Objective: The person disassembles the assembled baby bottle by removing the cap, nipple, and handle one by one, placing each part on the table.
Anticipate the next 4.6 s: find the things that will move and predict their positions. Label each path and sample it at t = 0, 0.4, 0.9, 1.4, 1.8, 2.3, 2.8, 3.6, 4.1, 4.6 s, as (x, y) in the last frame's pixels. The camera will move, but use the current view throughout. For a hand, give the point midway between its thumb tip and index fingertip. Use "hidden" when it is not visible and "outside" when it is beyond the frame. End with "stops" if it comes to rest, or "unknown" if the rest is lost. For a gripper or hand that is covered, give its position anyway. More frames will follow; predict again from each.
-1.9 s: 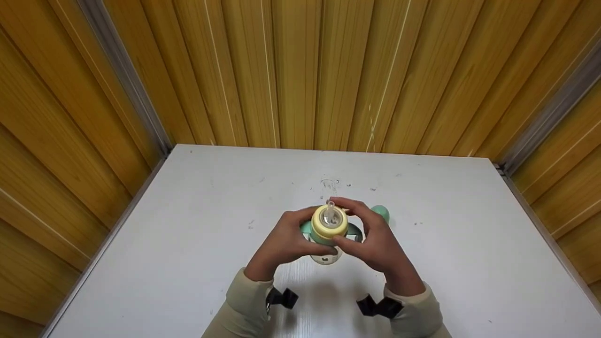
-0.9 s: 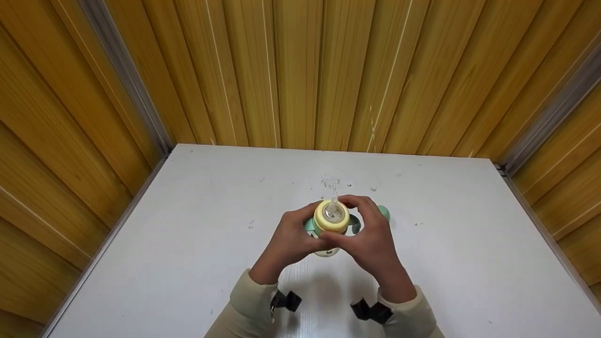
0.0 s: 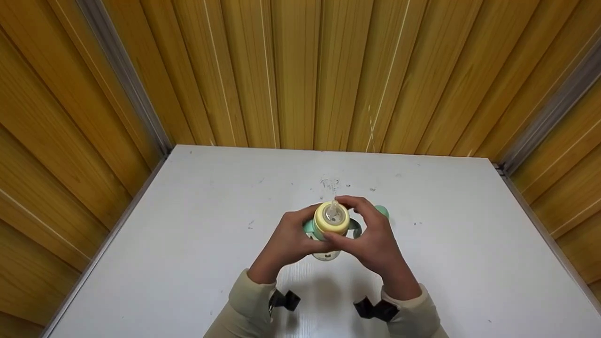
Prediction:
clear baby bottle body: (327, 242) (328, 245) (326, 244) (325, 242) (322, 241) (321, 238) (318, 235) (314, 228) (310, 221) (309, 219)
mint green bottle handle ring: (329, 227) (330, 229) (328, 229) (326, 228) (323, 227) (322, 224) (319, 221) (314, 216) (310, 210) (309, 208)
right hand: (334, 221) (336, 222) (338, 222) (341, 220) (343, 219) (345, 218) (345, 219) (346, 223) (343, 228) (344, 229)

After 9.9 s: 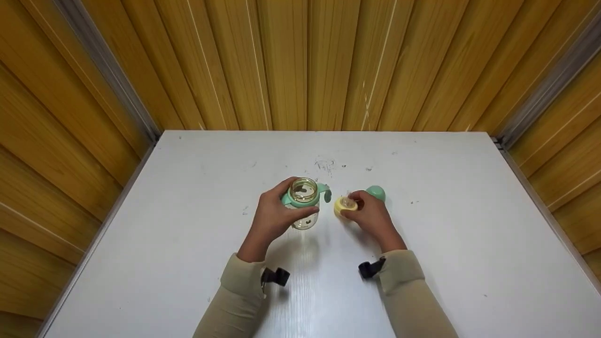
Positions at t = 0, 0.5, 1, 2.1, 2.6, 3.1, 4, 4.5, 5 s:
clear baby bottle body: (303, 205) (303, 204) (304, 205) (309, 209) (310, 211) (312, 214) stops
mint green bottle handle ring: (304, 194) (303, 194) (305, 194) (309, 200) (310, 202) stops
left hand: (317, 197) (316, 197) (318, 197) (323, 202) (325, 205) stops
right hand: (351, 208) (352, 207) (351, 201) (347, 195) (341, 200) (337, 206) (338, 210) stops

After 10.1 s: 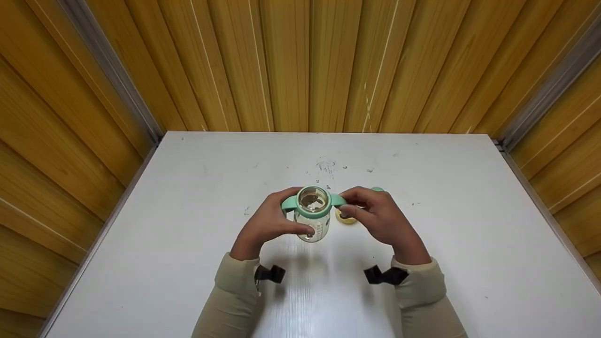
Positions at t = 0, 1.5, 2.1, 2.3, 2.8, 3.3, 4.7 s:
mint green bottle handle ring: (314, 202) (315, 203) (320, 199) (324, 197) (332, 193) (341, 186) (350, 176)
right hand: (343, 209) (345, 209) (352, 209) (354, 208) (362, 205) (371, 202) (372, 205)

